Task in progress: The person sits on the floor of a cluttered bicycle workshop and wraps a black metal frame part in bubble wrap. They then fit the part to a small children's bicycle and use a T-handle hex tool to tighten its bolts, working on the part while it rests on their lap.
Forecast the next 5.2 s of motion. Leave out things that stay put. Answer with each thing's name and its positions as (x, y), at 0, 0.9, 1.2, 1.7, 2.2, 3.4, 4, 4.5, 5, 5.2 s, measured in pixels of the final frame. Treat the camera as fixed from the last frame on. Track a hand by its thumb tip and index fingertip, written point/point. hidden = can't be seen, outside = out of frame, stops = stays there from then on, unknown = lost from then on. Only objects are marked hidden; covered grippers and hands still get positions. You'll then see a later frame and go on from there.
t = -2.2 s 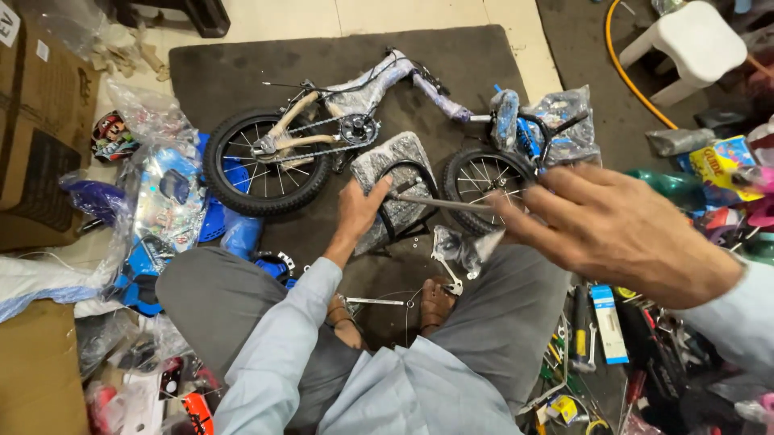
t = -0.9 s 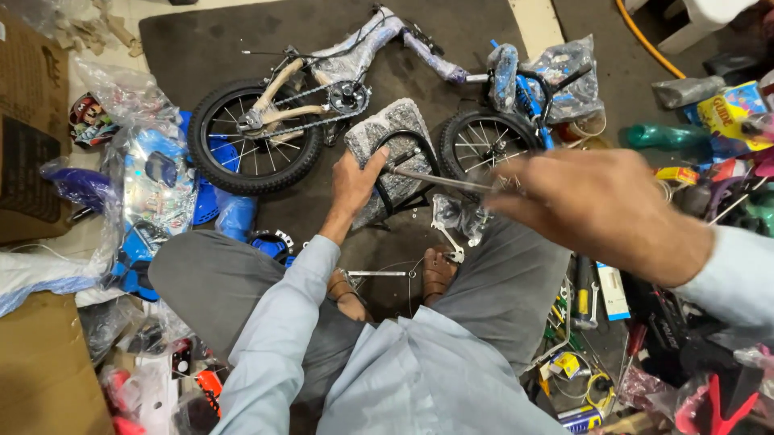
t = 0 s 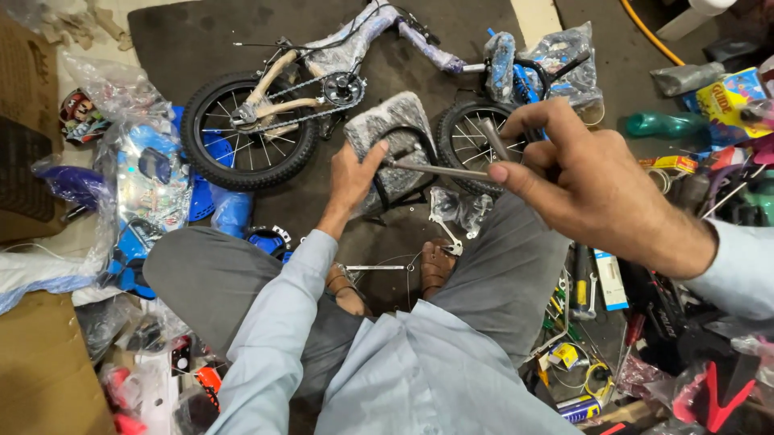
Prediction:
black metal bicycle rack with bubble-wrapped seat: (393, 155) (393, 155) (397, 155) (397, 156) (387, 156) (383, 144) (399, 190) (396, 197) (388, 206) (389, 210)
metal T-handle wrench: (460, 173) (463, 197) (465, 199) (466, 201) (457, 192) (441, 170) (433, 161) stops
left hand: (385, 144)/(373, 134) (383, 149)/(374, 137) (387, 150)/(377, 138) (389, 150)/(378, 138) (377, 143)/(367, 133) (346, 97)/(353, 97) (358, 106)/(371, 115) (351, 118)/(361, 129) (336, 133)/(346, 137) (334, 136)/(343, 139)
right hand: (507, 180)/(518, 132) (532, 202)/(511, 174) (521, 200)/(509, 198) (491, 218)/(506, 204) (537, 207)/(523, 183) (452, 198)/(451, 195) (421, 218)/(422, 205) (434, 231)/(431, 223) (442, 256)/(417, 227) (449, 249)/(418, 230)

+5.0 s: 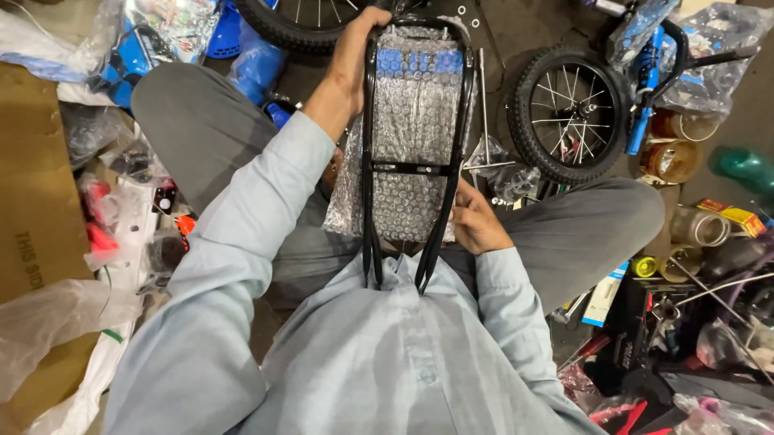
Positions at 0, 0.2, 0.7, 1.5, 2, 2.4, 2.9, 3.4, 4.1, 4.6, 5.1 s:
black metal bicycle rack with bubble-wrapped seat: (411, 135) (411, 140) (407, 143) (407, 144) (407, 152) (395, 150) (394, 148) (397, 150) (386, 145) stops
small silver nut: hidden hidden hidden hidden hidden hidden hidden (494, 89) (371, 166) stops
left hand: (385, 19)/(397, 31) (382, 23)/(392, 32) (378, 33)/(372, 34) (392, 103)/(400, 107) (392, 116)/(401, 117) (378, 112)/(387, 116) (377, 114)/(384, 120) (380, 119)/(377, 121) (372, 119)/(380, 123) stops
right hand: (446, 214)/(434, 172) (456, 209)/(434, 175) (456, 134)/(467, 87) (440, 114)/(443, 87) (445, 119)/(444, 99) (467, 140)/(476, 138) (453, 143)/(460, 135) (498, 88)/(501, 90) (376, 175)/(374, 160) stops

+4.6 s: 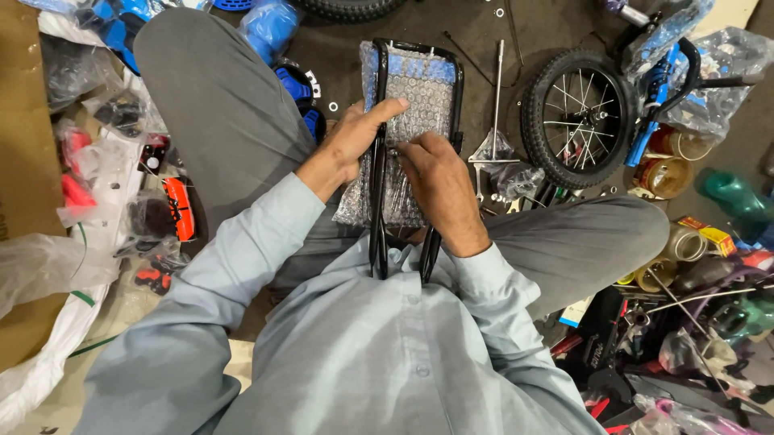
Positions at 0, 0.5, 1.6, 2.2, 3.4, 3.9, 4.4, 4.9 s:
right hand: (401, 163)/(400, 147) (402, 163)/(404, 143) (397, 163)/(410, 147) (401, 162)/(410, 151) (434, 165)/(430, 152) (431, 161)/(424, 148) (428, 169)/(439, 143) (427, 170)/(439, 150)

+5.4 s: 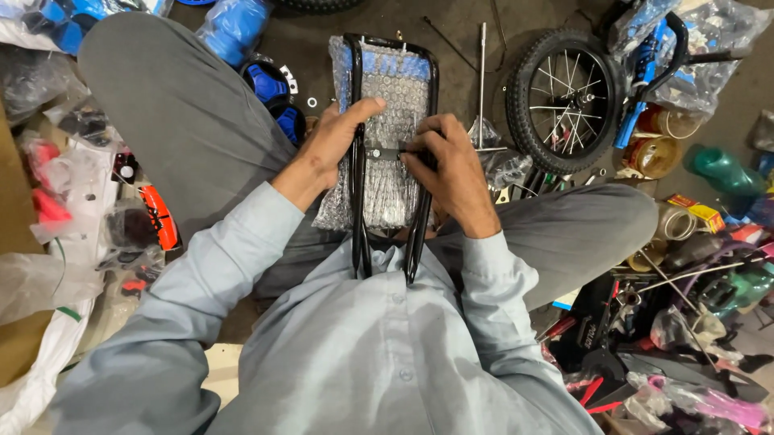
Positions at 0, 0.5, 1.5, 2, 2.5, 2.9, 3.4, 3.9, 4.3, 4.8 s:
metal T-handle wrench: (481, 103) (481, 103) (541, 86) (572, 192) (538, 161) (520, 157) (519, 155) (518, 160) (539, 168) (527, 158)
left hand: (380, 107)/(365, 104) (382, 103)/(379, 103) (385, 93)/(390, 93) (378, 97)/(386, 98) (380, 99)/(384, 102) (378, 101)/(383, 103) (379, 102)/(384, 103) stops
right hand: (406, 165)/(416, 152) (484, 93)/(487, 93) (535, 92)/(532, 79) (656, 210)/(651, 167) (591, 162)/(591, 133) (529, 168)/(529, 138) (510, 164)/(518, 124) (504, 160)/(551, 130) (627, 177)/(616, 79) (576, 157)/(581, 128)

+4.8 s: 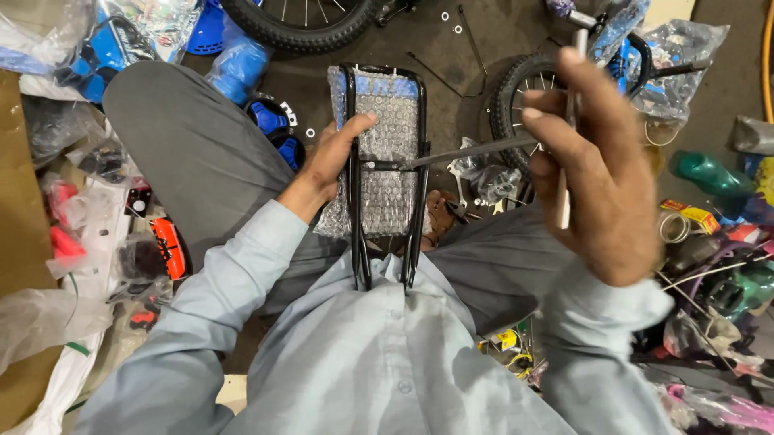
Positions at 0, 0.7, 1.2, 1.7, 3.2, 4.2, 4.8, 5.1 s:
metal T-handle wrench: (502, 144) (519, 149) (524, 148) (529, 165) (520, 163) (534, 162) (516, 157) (520, 161)
right hand: (547, 141)/(546, 113) (599, 166)/(578, 110) (600, 130)/(598, 89) (605, 132)/(624, 95) (596, 186)/(591, 128) (615, 162)/(602, 106) (599, 178)/(592, 117) (661, 200)/(596, 149)

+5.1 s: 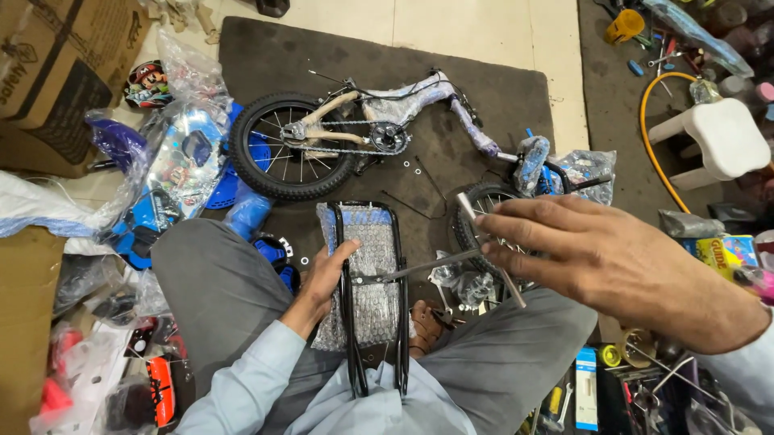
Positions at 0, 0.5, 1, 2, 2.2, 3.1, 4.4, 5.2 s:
metal T-handle wrench: (450, 260) (460, 274) (461, 272) (451, 275) (452, 276) (441, 265) (427, 278) (414, 270)
right hand: (542, 271)/(491, 246) (499, 264)/(491, 229) (549, 258)/(500, 232) (524, 272)/(474, 259) (518, 281)/(479, 261) (512, 263)/(469, 247) (494, 297)/(455, 270) (471, 289)/(431, 256)

